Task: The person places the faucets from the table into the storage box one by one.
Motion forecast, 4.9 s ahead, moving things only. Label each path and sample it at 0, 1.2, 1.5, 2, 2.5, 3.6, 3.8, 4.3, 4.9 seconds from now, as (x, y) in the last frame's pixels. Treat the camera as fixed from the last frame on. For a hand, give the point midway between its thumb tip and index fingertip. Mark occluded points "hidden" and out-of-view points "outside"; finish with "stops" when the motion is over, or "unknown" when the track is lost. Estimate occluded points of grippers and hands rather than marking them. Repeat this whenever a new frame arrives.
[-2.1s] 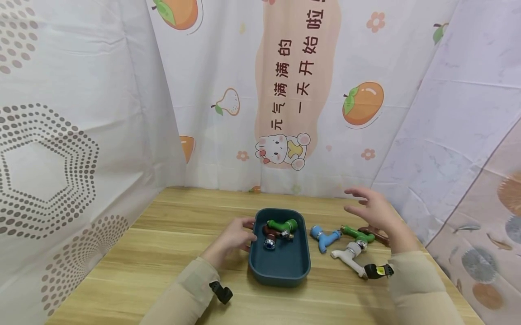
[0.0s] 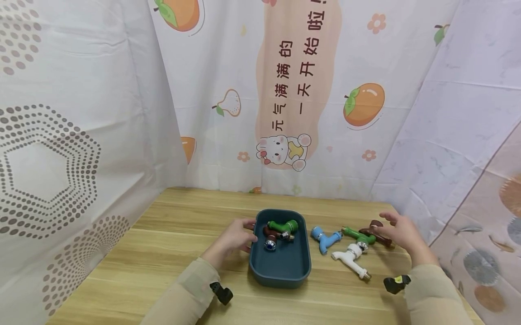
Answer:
brown plastic faucet: (375, 231) (375, 231) (375, 231) (374, 231) (375, 231) (375, 224) (375, 221) (374, 214) (372, 206)
right hand: (379, 224) (382, 237) (383, 239) (383, 242) (382, 244) (383, 237) (384, 233) (384, 226) (380, 218)

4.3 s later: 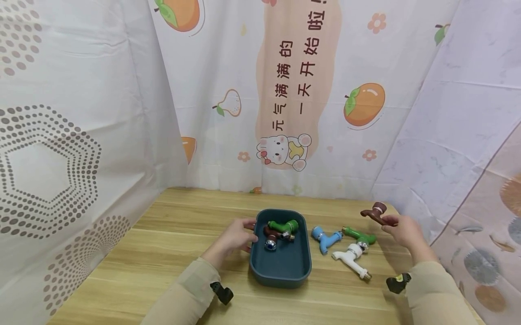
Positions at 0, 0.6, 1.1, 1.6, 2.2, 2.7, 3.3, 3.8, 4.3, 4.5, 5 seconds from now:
brown plastic faucet: (374, 214) (372, 206) (368, 202) (360, 200) (352, 201) (344, 202) (328, 205) (319, 207) (309, 210) (305, 211) (293, 212)
right hand: (384, 226) (381, 218) (376, 212) (368, 210) (360, 211) (352, 213) (336, 216) (327, 218) (316, 220) (312, 221) (301, 221)

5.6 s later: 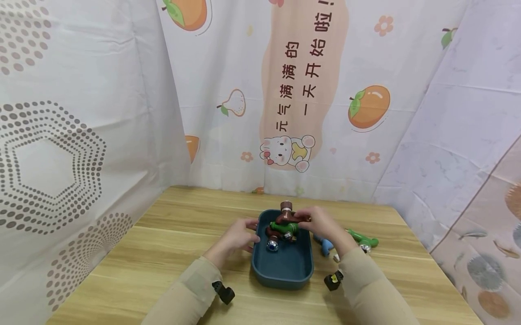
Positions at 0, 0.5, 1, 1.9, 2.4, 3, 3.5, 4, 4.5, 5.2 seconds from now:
brown plastic faucet: (287, 216) (282, 217) (279, 218) (276, 228) stops
right hand: (295, 223) (290, 224) (287, 225) (287, 222) (288, 220) (294, 215) (306, 211) (321, 211) (334, 213) (349, 222)

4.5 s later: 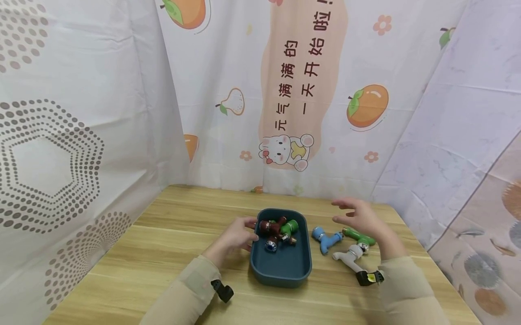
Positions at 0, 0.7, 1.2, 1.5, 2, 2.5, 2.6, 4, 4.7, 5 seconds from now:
right hand: (332, 212) (347, 221) (355, 227) (360, 229) (365, 235) (364, 239) (364, 239) (365, 244) stops

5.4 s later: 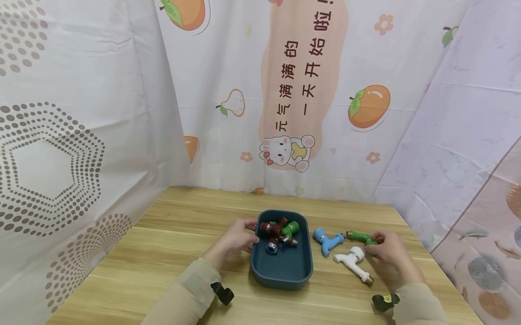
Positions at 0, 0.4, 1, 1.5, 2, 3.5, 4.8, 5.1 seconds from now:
green plastic faucet: (365, 237) (368, 233) (373, 226) (374, 220) (369, 220) (333, 217) (309, 218) (305, 220)
right hand: (370, 246) (373, 243) (377, 237) (378, 231) (372, 231) (337, 227) (318, 229) (313, 231)

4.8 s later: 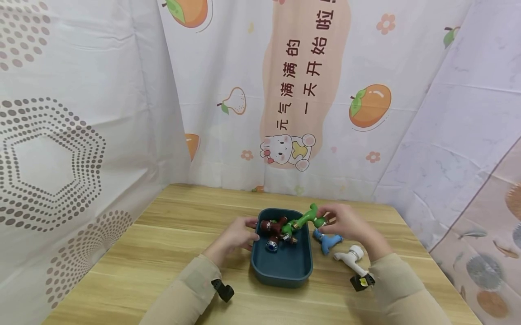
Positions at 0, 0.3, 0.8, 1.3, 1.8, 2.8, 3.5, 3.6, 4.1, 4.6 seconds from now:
green plastic faucet: (309, 217) (305, 218) (294, 225) (285, 231) (280, 238) (269, 255) stops
right hand: (318, 227) (314, 229) (303, 234) (295, 240) (288, 246) (280, 252) (284, 247) (285, 245) (294, 233) (310, 221)

